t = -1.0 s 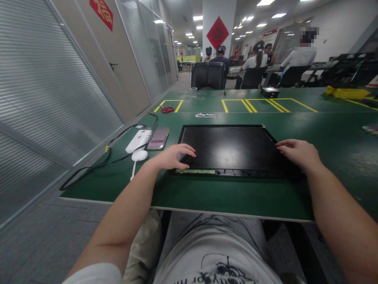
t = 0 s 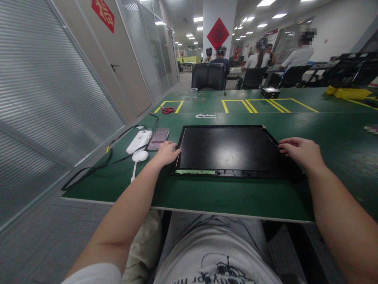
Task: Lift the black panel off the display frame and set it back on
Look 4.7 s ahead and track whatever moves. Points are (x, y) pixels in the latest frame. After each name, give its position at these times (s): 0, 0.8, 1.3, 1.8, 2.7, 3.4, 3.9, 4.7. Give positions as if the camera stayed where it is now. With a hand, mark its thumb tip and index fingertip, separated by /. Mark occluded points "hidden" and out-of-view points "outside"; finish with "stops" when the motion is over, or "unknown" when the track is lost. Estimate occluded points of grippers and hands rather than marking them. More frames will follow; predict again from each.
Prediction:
black flat panel: (232, 148) (231, 146) (229, 145) (228, 143) (230, 145) (230, 144) (231, 137) (244, 131)
left hand: (179, 150)/(179, 148) (178, 149)/(185, 143) (179, 142)/(178, 135) (183, 139)/(177, 134) (190, 147)/(185, 144) (189, 147)/(184, 142) (188, 143)/(184, 134) (183, 139)/(182, 132)
right hand: (283, 146)/(278, 145) (281, 151)/(277, 150) (281, 152)/(277, 151) (280, 152)/(276, 151) (277, 152)/(274, 151) (277, 152)/(274, 149) (279, 146)/(279, 148) (307, 130)/(290, 128)

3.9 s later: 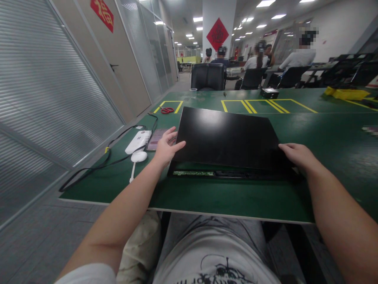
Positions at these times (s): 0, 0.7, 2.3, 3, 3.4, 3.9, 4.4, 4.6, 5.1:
black flat panel: (230, 138) (243, 131) (319, 132) (308, 131) (307, 131) (307, 131) (290, 129) (282, 128) (251, 137)
left hand: (187, 143)/(183, 134) (183, 139)/(181, 133) (187, 151)/(187, 146) (186, 151)/(188, 148) (187, 152)/(188, 148) (187, 152)/(188, 148) (186, 149)/(187, 145) (186, 146)/(185, 141) (182, 142)/(183, 137)
right hand: (278, 146)/(278, 149) (306, 131)/(289, 129) (332, 140)/(346, 142) (312, 144)/(319, 140) stops

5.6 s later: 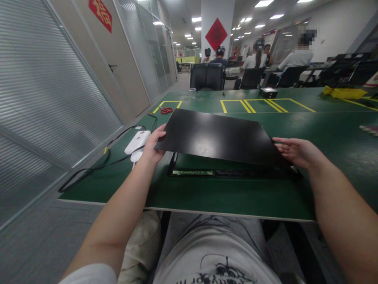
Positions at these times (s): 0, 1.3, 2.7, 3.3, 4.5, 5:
black flat panel: (220, 137) (224, 141) (226, 143) stops
left hand: (166, 134)/(170, 125) (177, 140)/(173, 132) (183, 145)/(178, 138) (184, 143)/(182, 139) stops

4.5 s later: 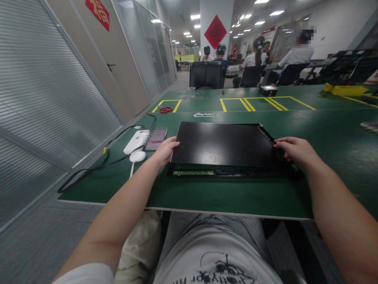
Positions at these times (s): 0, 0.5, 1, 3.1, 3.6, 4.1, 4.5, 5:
left hand: (181, 145)/(184, 137) (181, 145)/(184, 136) (183, 145)/(186, 136) (183, 151)/(181, 148) (183, 152)/(181, 148) (182, 151)/(181, 143) (177, 150)/(179, 145) (175, 150)/(180, 145)

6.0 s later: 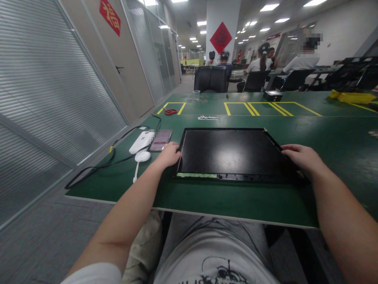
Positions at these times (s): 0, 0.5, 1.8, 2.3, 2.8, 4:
left hand: (178, 152)/(182, 151) (179, 149)/(186, 146) (186, 144)/(175, 136) (188, 140)/(186, 136) (188, 142)/(189, 133) (192, 147)/(192, 136)

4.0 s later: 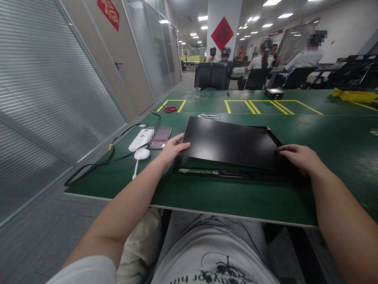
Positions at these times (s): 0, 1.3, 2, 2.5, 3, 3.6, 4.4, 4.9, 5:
black flat panel: (233, 143) (249, 134) (284, 127) (301, 130) (318, 133) (305, 129) (254, 132) (248, 117) (248, 120)
left hand: (191, 145)/(192, 134) (183, 139)/(187, 127) (192, 151)/(191, 145) (190, 154)/(191, 148) (190, 155)/(191, 149) (189, 152)/(190, 145) (187, 145)/(186, 136) (183, 141)/(177, 129) (185, 143)/(179, 132)
right hand: (280, 152)/(278, 152) (318, 130)/(297, 133) (329, 136)/(315, 125) unknown

